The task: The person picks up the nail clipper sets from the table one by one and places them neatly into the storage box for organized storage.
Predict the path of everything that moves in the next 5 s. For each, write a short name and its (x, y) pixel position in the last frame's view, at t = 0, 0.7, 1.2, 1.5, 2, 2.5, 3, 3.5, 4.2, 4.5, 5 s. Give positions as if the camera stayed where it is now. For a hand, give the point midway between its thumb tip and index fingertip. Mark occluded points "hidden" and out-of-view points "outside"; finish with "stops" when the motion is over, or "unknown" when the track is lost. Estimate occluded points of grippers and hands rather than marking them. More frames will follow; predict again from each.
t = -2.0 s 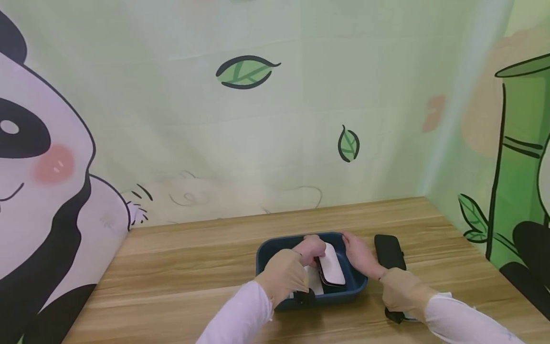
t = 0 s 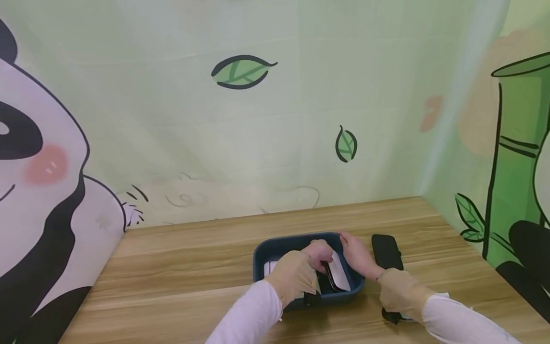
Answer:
left hand: (323, 248) (323, 259) (320, 258) (318, 258) (318, 256) (315, 249) (308, 233) (287, 226) (268, 226) (261, 230) (261, 238)

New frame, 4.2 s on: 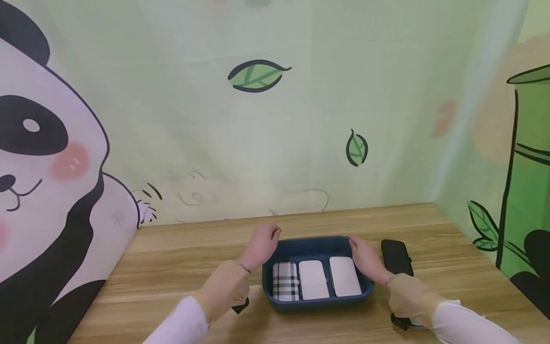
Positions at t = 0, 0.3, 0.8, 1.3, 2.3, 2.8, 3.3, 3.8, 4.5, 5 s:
left hand: (277, 227) (271, 231) (271, 238) (267, 240) stops
right hand: (340, 233) (339, 233) (340, 234) (340, 233) (357, 229) (375, 228) (385, 238) (382, 241) stops

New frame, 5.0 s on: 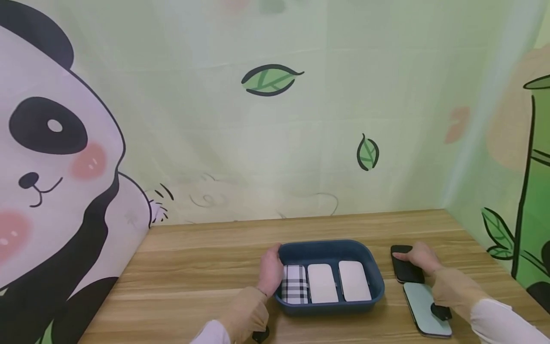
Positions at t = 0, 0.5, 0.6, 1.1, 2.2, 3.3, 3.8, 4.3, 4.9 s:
black nail clipper case: (407, 265) (406, 264) (406, 264) (404, 263) (392, 241) (360, 243) (346, 246) (334, 250) (325, 253)
right hand: (390, 249) (391, 248) (391, 248) (392, 249) (379, 228) (347, 229) (336, 231) (326, 234) (317, 237)

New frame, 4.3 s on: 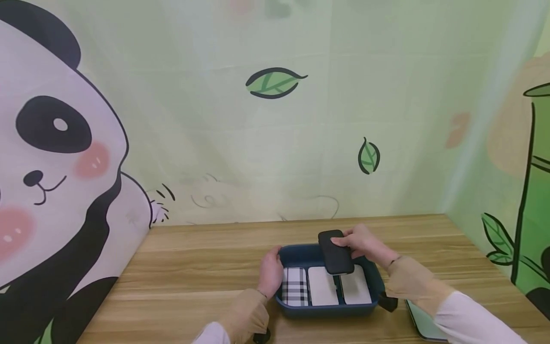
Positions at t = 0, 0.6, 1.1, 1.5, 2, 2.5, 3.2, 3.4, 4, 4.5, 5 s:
black nail clipper case: (335, 252) (326, 256) (320, 261) (313, 263) (307, 269) (299, 275) (295, 281) stops
right hand: (327, 236) (318, 239) (313, 244) (311, 246) (305, 252) (299, 256) (297, 256) (296, 258) (295, 259) (294, 262) (295, 264)

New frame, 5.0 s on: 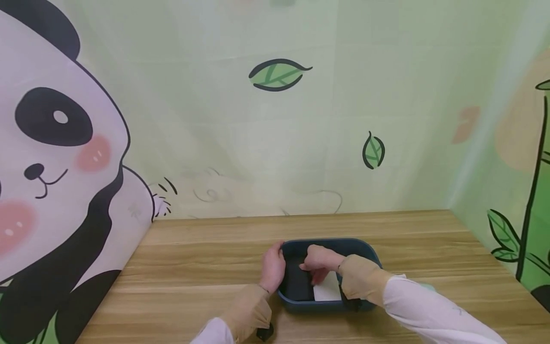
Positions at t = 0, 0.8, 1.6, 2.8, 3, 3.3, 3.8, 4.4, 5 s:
right hand: (298, 259) (299, 255) (311, 237) (334, 228) (337, 228) (345, 227) (356, 231) (369, 237) (383, 244)

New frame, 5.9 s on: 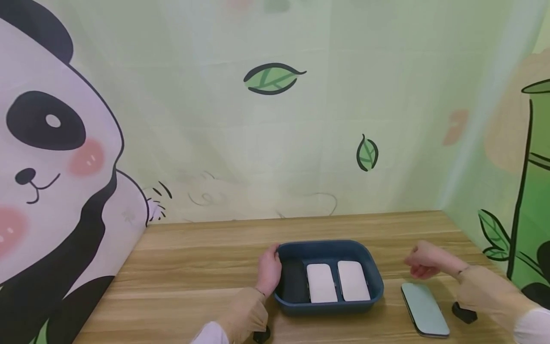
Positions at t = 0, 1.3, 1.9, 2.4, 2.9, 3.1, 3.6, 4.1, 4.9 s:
mint green nail clipper case: (425, 309) (425, 309) (426, 309) (424, 309) (423, 308) (424, 308) hidden hidden (418, 282)
right hand: (395, 257) (403, 278) stops

